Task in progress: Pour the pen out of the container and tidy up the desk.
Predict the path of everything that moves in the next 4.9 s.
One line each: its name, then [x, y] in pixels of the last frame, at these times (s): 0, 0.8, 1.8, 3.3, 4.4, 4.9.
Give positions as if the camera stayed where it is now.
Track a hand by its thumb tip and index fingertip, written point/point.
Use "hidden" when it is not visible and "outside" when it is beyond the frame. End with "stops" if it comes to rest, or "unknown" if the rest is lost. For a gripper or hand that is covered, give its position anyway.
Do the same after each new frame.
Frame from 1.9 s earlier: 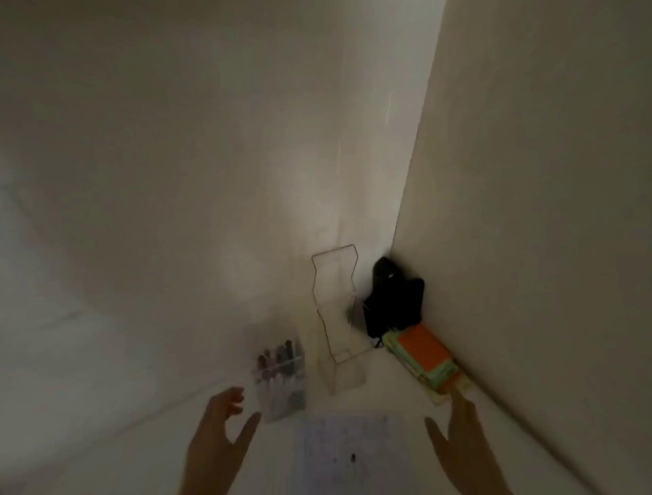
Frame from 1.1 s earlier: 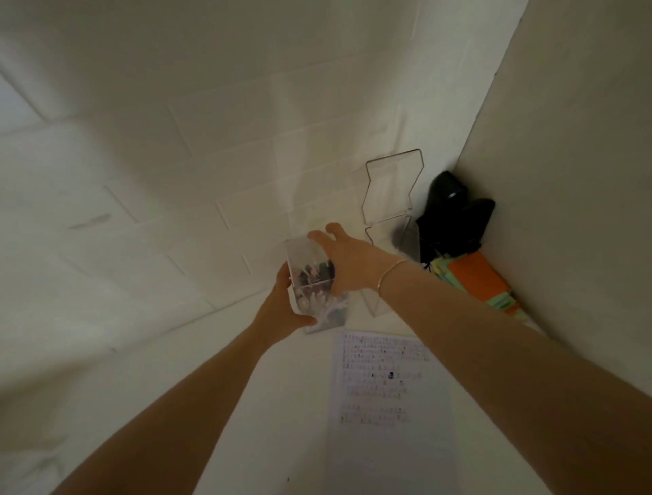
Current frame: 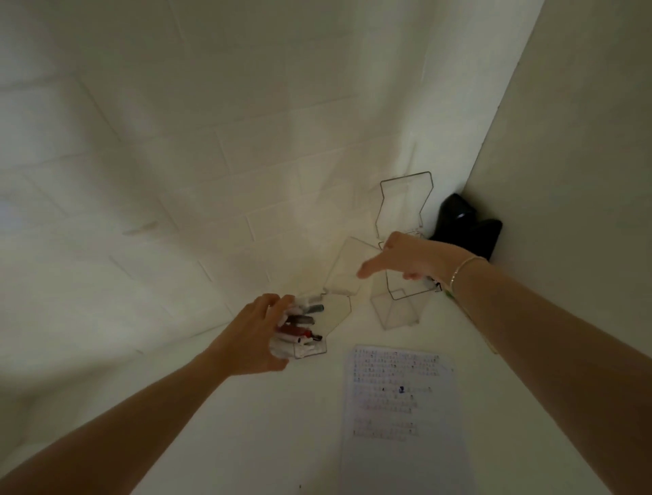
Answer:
clear plastic pen container with lid: [297, 325] [315, 304] [322, 292] [296, 289] [302, 301] [302, 301]
bunch of assorted pens: [297, 329] [374, 359] [394, 382] stops
left hand: [290, 365]/[294, 300] [289, 334]/[341, 303] [291, 328]/[350, 294] [291, 323]/[272, 278] [380, 428]/[389, 429] outside/[382, 487]
right hand: [356, 274]/[382, 252] [422, 359]/[421, 302] [418, 364]/[422, 306] [302, 276]/[309, 283] [391, 397]/[392, 406] outside

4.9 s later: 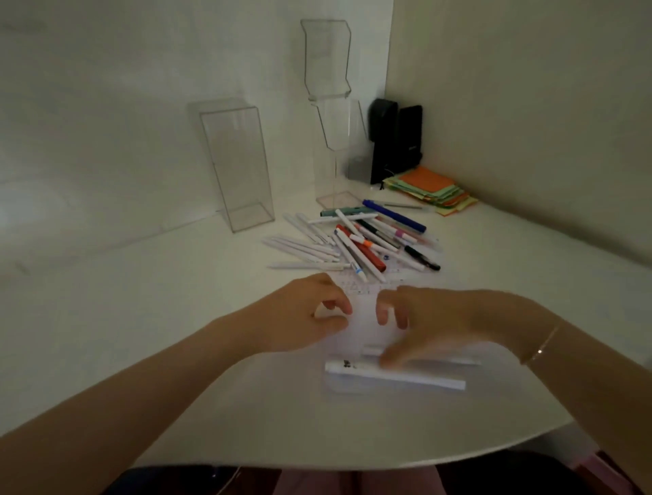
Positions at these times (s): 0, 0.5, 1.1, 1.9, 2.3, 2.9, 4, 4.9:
bunch of assorted pens: [359, 243] [359, 243] [340, 226] stops
thick white pen with dark print: [393, 375] [375, 281] [362, 235] [372, 199] [366, 206] [400, 229] [367, 255] [361, 259]
left hand: [346, 319]/[354, 311] [355, 309]/[336, 241] [354, 328]/[360, 271] [356, 228]/[366, 233] [352, 227]/[357, 239] [346, 317]/[349, 282] [344, 330]/[344, 280] [344, 331]/[335, 293]
right hand: [373, 360]/[373, 326] [381, 288]/[366, 272] [365, 236]/[354, 222] [336, 211]/[349, 213] [336, 210]/[334, 223] [354, 244]/[360, 243] [351, 271]/[361, 281] [345, 278]/[355, 286]

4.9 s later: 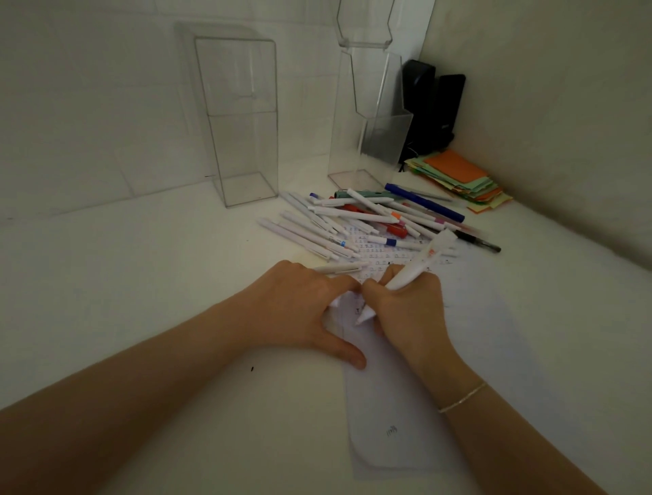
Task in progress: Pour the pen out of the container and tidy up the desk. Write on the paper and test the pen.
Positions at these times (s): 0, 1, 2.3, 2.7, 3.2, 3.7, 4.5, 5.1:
thick white pen with dark print: [410, 274] [394, 282] [397, 267] hidden outside outside hidden hidden
left hand: [373, 362]/[358, 305] [364, 300]/[356, 293] [349, 246]/[350, 280] [636, 372]/[612, 369] outside outside [362, 258]/[364, 246] [376, 262]/[371, 253]
right hand: [368, 284]/[387, 300] [357, 266]/[365, 278] [399, 232]/[396, 253] outside outside outside [389, 264]/[375, 241] [373, 256]/[364, 253]

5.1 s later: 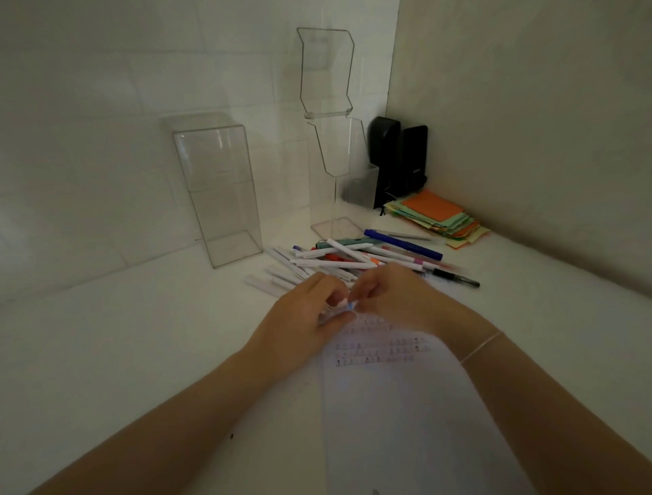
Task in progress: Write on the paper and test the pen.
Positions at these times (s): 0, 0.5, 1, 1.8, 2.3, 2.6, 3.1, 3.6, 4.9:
white click pen with blue label: [341, 308] [367, 264] [400, 272] [397, 316] [393, 320] [393, 322] [398, 318] [388, 298] [333, 166]
left hand: [353, 311]/[346, 303] [359, 295]/[365, 314] [361, 310]/[376, 316] [348, 399]/[365, 315] [349, 400]/[365, 318] [347, 400]/[363, 322] [346, 402]/[363, 321] [354, 340]/[365, 331] [313, 302]/[332, 297]
right hand: [351, 305]/[342, 303] [398, 214]/[379, 252] [369, 236]/[374, 261] [357, 320]/[359, 343] [354, 325]/[357, 347] [352, 323]/[356, 346] [356, 322]/[361, 342] [363, 288]/[396, 250] [327, 140]/[332, 152]

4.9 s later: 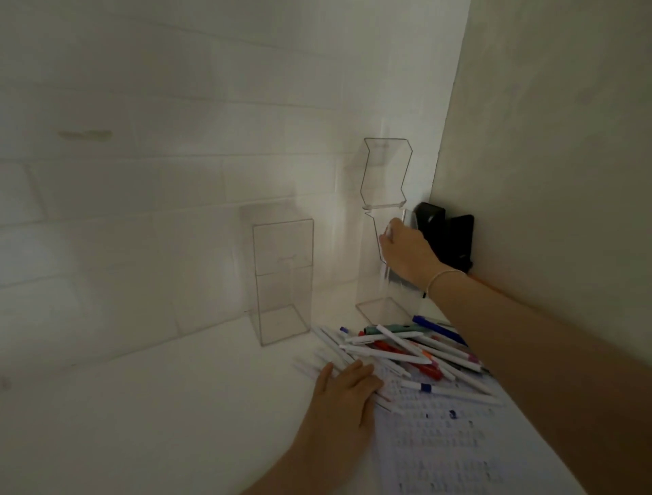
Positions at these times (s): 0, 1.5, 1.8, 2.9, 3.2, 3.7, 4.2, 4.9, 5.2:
white click pen with blue label: [388, 255] [388, 292] stops
white click pen with orange label: hidden [395, 382] [408, 332] [495, 404] [478, 434] [479, 435] [478, 436] [492, 429] [467, 413]
left hand: [368, 402]/[385, 395] [378, 394]/[382, 380] [385, 369]/[390, 354] [391, 416]/[399, 406] [399, 430]/[401, 417] [398, 433]/[400, 420] [396, 432]/[400, 417] [431, 462]/[427, 450] [428, 461]/[427, 453]
right hand: [384, 232]/[388, 242] [399, 405]/[395, 384] [424, 308]/[414, 307] [424, 414]/[430, 406] [421, 428]/[430, 460] [426, 441]/[433, 467] [423, 444]/[433, 474] [424, 408]/[466, 396] [465, 398]/[508, 381]

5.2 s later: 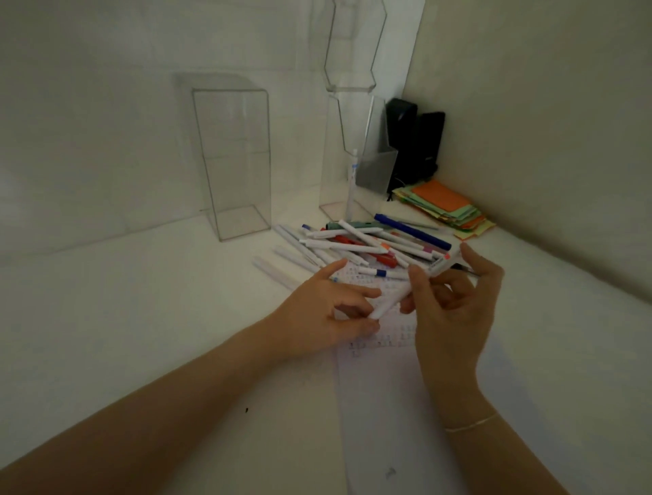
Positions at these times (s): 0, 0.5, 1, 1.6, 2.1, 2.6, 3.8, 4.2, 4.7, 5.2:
white click pen with orange label: [416, 285] [424, 80] [393, 139] [368, 185] stops
white click pen with blue label: hidden [326, 274] [326, 274] [318, 270] [334, 226] [391, 231] [422, 309] [422, 308] [421, 309] [436, 304]
left hand: [377, 322]/[377, 318] [320, 254]/[326, 239] [302, 258]/[316, 243] [301, 262]/[315, 246] [316, 240]/[320, 228] [358, 264]/[360, 272] [360, 314]/[355, 300] [360, 313]/[356, 299] [360, 315]/[354, 299] [367, 308]/[364, 303]
right hand: [415, 267]/[455, 247] [439, 51]/[467, 32] [363, 141]/[361, 156] [322, 268]/[325, 264] [358, 199]/[352, 200] [411, 185]/[412, 201] [375, 307]/[379, 330] [374, 310]/[380, 331] [373, 311]/[378, 331] [377, 300]/[384, 318]

